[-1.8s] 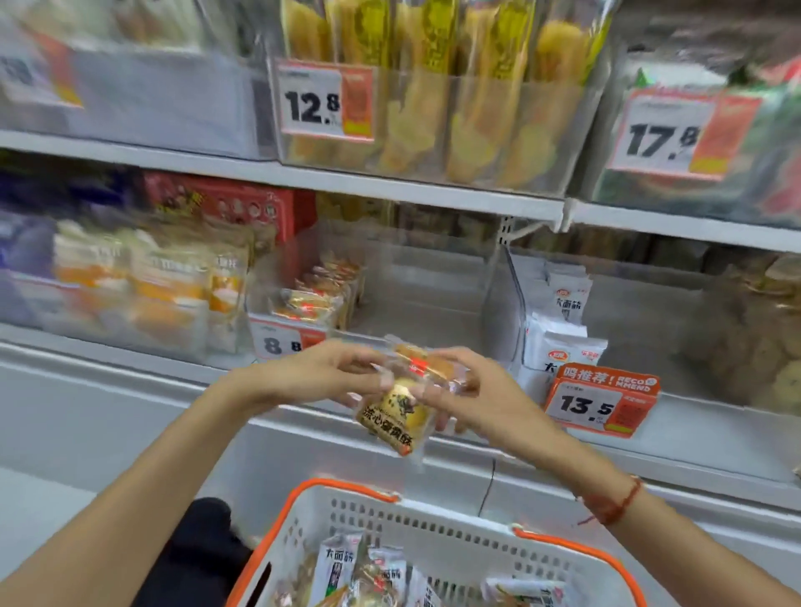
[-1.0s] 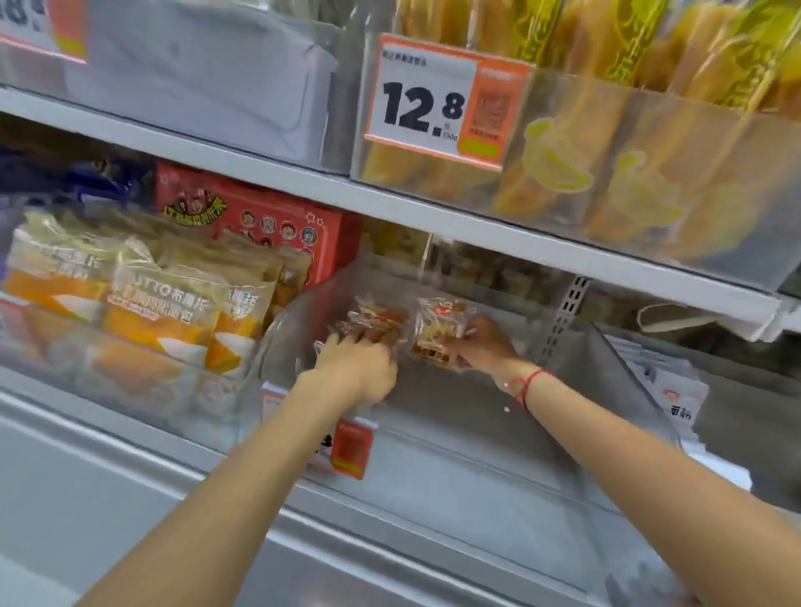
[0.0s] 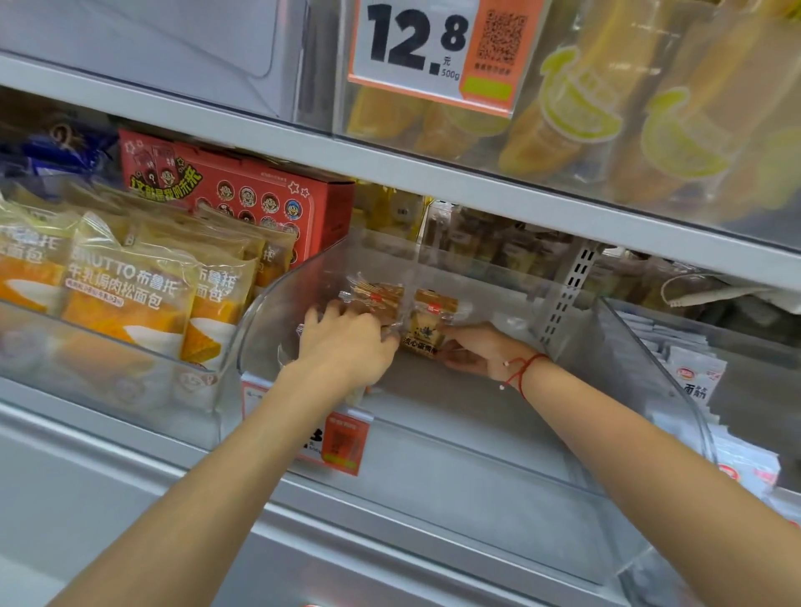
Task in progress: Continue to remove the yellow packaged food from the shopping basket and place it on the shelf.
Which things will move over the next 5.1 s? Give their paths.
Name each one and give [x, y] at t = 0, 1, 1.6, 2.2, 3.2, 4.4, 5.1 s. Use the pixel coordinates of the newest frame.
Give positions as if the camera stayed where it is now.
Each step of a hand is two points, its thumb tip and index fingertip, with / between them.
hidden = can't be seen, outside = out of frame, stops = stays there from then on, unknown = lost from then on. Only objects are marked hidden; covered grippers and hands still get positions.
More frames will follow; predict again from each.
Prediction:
white spicy-strip snack packet: hidden outside outside outside outside [720, 399] [746, 413]
left hand: [390, 326]/[373, 329] outside outside outside [704, 400]/[663, 359] [706, 392]/[676, 354] outside
right hand: [434, 328]/[439, 340] outside outside outside outside [711, 433]/[727, 439] outside

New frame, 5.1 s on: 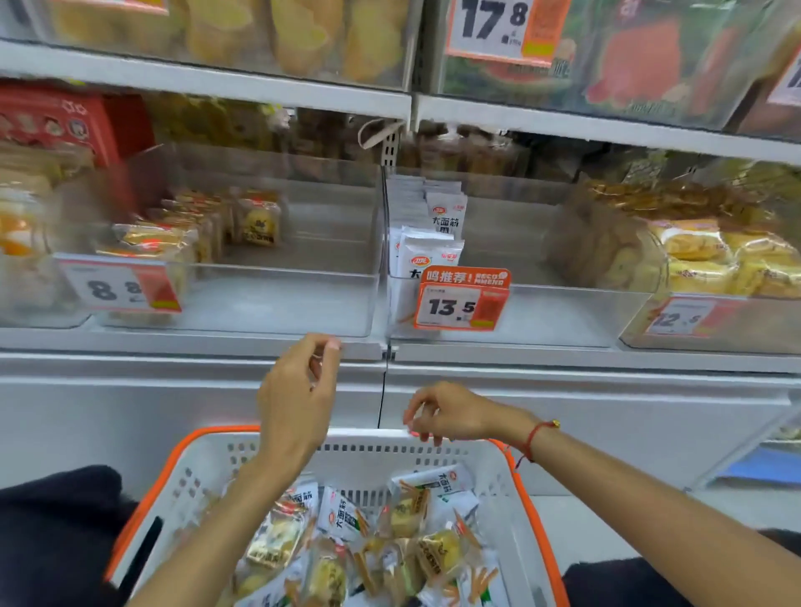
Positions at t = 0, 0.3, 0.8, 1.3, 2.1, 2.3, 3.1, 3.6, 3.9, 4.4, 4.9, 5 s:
white spicy-strip snack packet: outside outside outside [379, 474] [493, 239] [506, 200] [444, 221] [452, 224] [452, 224] [452, 224] hidden hidden
left hand: [335, 343]/[343, 351] [340, 468]/[340, 477] outside [377, 469]/[372, 459] [378, 180]/[382, 190] [403, 206]/[401, 191] [401, 215]/[406, 203] [403, 214]/[407, 202] [406, 234]/[403, 229] [374, 463]/[379, 463] outside outside
right hand: [410, 425]/[407, 429] [416, 513]/[409, 525] outside [388, 499]/[394, 496] [487, 243]/[477, 254] [502, 209]/[497, 214] [441, 252]/[449, 260] [484, 227]/[484, 224] [468, 274]/[469, 273] [425, 499]/[424, 504] outside outside

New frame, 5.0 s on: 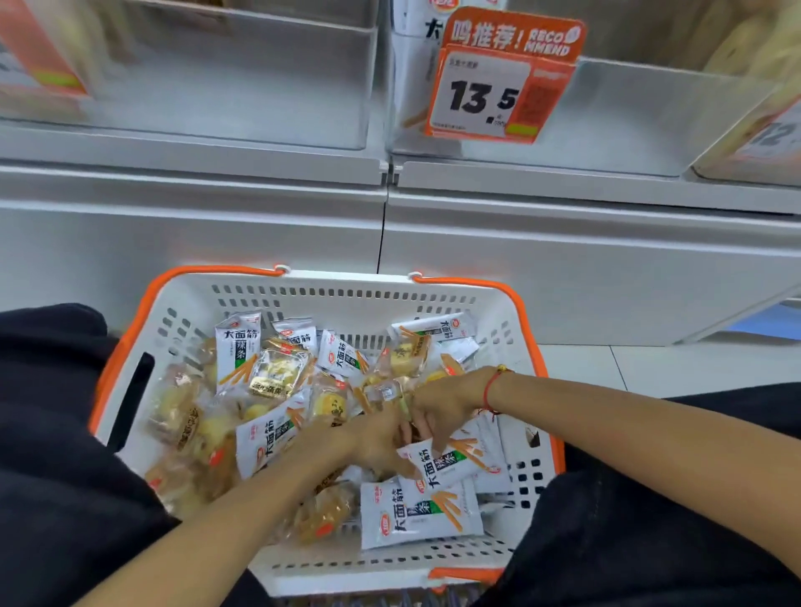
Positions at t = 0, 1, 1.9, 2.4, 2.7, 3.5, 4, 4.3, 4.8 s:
white spicy-strip snack packet: [448, 461] outside outside outside outside stops
white spicy-strip snack packet: [419, 512] [419, 512] [419, 512] [419, 512] [419, 512] [419, 512] [415, 514] [417, 496] [396, 394]
left hand: [420, 470]/[413, 450] outside outside outside outside [371, 287]/[375, 288] [397, 502]/[387, 482] [389, 475]/[388, 457] [389, 368]/[393, 364]
right hand: [426, 451]/[425, 436] outside [475, 38]/[482, 44] [471, 39]/[470, 57] [515, 22]/[516, 12] [449, 336]/[448, 343] [418, 504]/[414, 472] [442, 481]/[429, 468] [405, 422]/[417, 419]

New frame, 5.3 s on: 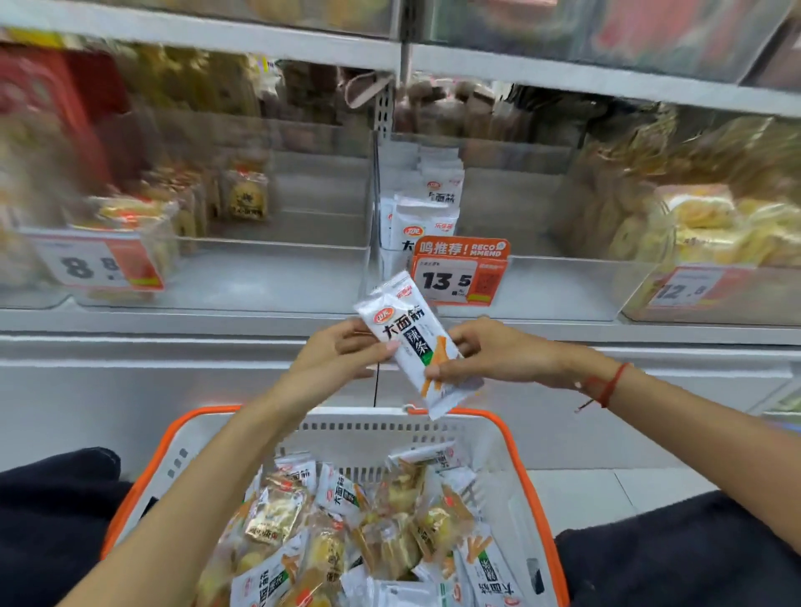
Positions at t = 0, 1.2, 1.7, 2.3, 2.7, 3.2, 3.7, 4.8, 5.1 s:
white spicy-strip snack packet: [417, 343] [442, 191] [443, 190] [443, 190] [443, 190] [443, 190] [443, 190] [443, 190] hidden
white spicy-strip snack packet: [407, 594] [407, 594] [407, 594] [407, 594] [407, 594] [401, 589] [403, 408] [531, 188] [465, 193]
left hand: [398, 346]/[396, 331] [384, 187]/[382, 169] [384, 180]/[379, 164] [388, 316]/[392, 308] [384, 537]/[386, 539] [382, 551]/[383, 560] [357, 401]/[376, 421] [389, 172]/[392, 157] [381, 197]/[377, 157]
right hand: [424, 373]/[418, 371] [446, 227]/[458, 232] [470, 215]/[476, 215] [424, 379]/[427, 380] [424, 525]/[432, 526] [397, 560]/[416, 560] [407, 413]/[417, 416] [521, 195]/[515, 205] [465, 212]/[464, 209]

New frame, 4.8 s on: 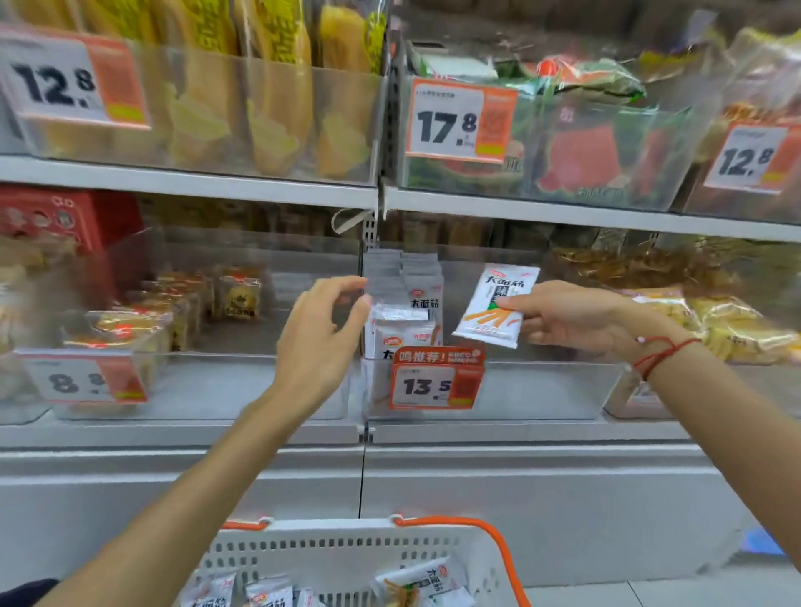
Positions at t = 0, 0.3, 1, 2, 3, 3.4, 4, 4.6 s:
white spicy-strip snack packet: [497, 304] [443, 300] [423, 300] [422, 301] [422, 301] [422, 301] hidden hidden
white spicy-strip snack packet: [418, 579] [418, 579] [418, 579] [418, 579] [409, 575] [401, 523] [432, 336] [423, 300]
left hand: [368, 293]/[372, 278] [362, 309]/[359, 274] [362, 308]/[356, 275] [353, 477]/[357, 463] [401, 567]/[402, 559] [382, 531]/[390, 521] [386, 346]/[390, 350] [374, 304]/[363, 282]
right hand: [491, 305]/[486, 313] [443, 314]/[443, 311] [424, 336]/[428, 337] [423, 513]/[417, 513] [432, 560]/[424, 562] [414, 514]/[403, 482] [441, 336]/[429, 327] [423, 321]/[436, 326]

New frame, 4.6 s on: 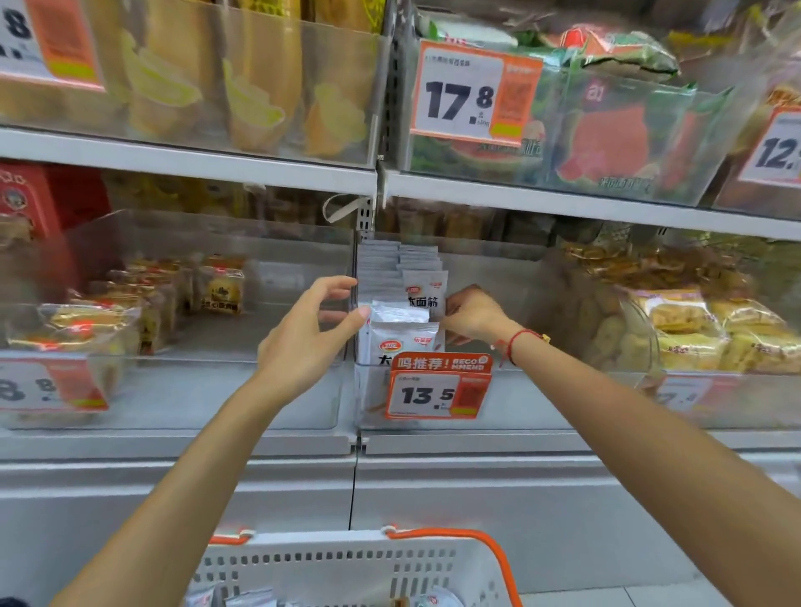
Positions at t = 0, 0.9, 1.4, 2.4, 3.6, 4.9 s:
white spicy-strip snack packet: [424, 298] [431, 314] [431, 314] [431, 314] [431, 314] hidden
white spicy-strip snack packet: hidden hidden hidden outside [469, 502] [430, 306]
left hand: [371, 303]/[359, 277] [368, 302]/[357, 277] [358, 403]/[360, 396] outside/[408, 593] [419, 457]/[423, 460] [369, 301]/[370, 278]
right hand: [422, 320]/[436, 325] [462, 313]/[464, 310] [431, 464]/[429, 467] outside [469, 482]/[453, 472] [426, 345]/[426, 330]

